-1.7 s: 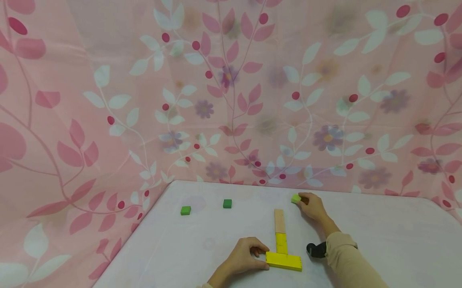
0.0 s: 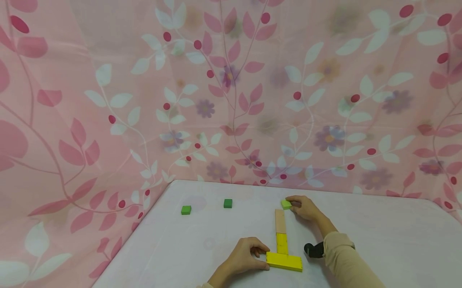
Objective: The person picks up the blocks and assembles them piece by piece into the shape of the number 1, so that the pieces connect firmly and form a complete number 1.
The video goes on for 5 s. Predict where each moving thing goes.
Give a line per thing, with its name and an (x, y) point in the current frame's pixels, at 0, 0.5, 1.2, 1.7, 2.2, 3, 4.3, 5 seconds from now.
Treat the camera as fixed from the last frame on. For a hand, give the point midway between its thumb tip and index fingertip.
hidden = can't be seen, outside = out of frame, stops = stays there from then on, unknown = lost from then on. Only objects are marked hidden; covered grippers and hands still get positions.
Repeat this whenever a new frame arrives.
left hand: (270, 261) (269, 260) (269, 261) (270, 261) (269, 260) (256, 240) (228, 208) (227, 204)

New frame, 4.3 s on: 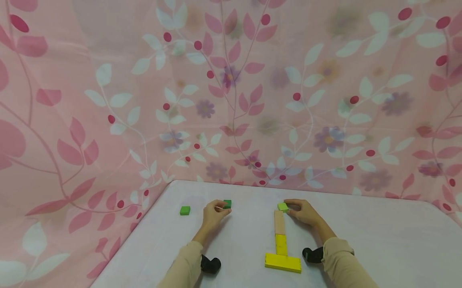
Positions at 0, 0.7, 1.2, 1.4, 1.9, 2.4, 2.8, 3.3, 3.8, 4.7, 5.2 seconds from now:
dark green block: (227, 204) (227, 204) (228, 203) (228, 205) (231, 204) (240, 205) (249, 207) (255, 208) (259, 208) (266, 207) (270, 206)
left hand: (227, 209) (226, 205) (228, 206) (227, 208) (228, 207) (238, 208) (247, 210) (253, 211) (257, 211) (263, 209) (268, 209)

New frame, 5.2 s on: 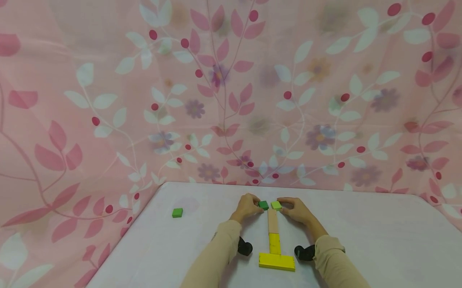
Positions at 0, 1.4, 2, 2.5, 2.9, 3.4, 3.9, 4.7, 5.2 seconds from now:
left hand: (261, 208) (264, 209) (261, 209) (256, 210) (244, 214) (228, 218) (216, 220) (200, 218) (192, 215)

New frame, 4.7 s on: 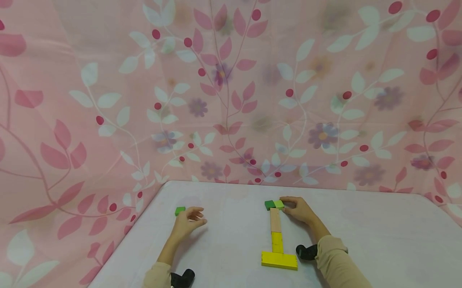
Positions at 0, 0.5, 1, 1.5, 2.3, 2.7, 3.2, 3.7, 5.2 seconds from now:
medium green block: (180, 210) (180, 210) (180, 210) (181, 211) (182, 211) (185, 212) (192, 210) (194, 210) (211, 205)
left hand: (203, 217) (195, 214) (186, 210) (180, 214) (179, 214) (181, 216) (189, 214) (192, 213) (209, 208)

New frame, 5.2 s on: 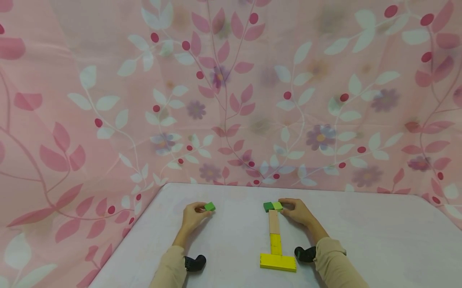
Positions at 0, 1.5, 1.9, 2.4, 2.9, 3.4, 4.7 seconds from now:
medium green block: (210, 207) (230, 204) (234, 205) (238, 205) (247, 205) (252, 205) (258, 208)
left hand: (207, 210) (228, 207) (232, 207) (236, 208) (244, 207) (249, 208) (255, 210)

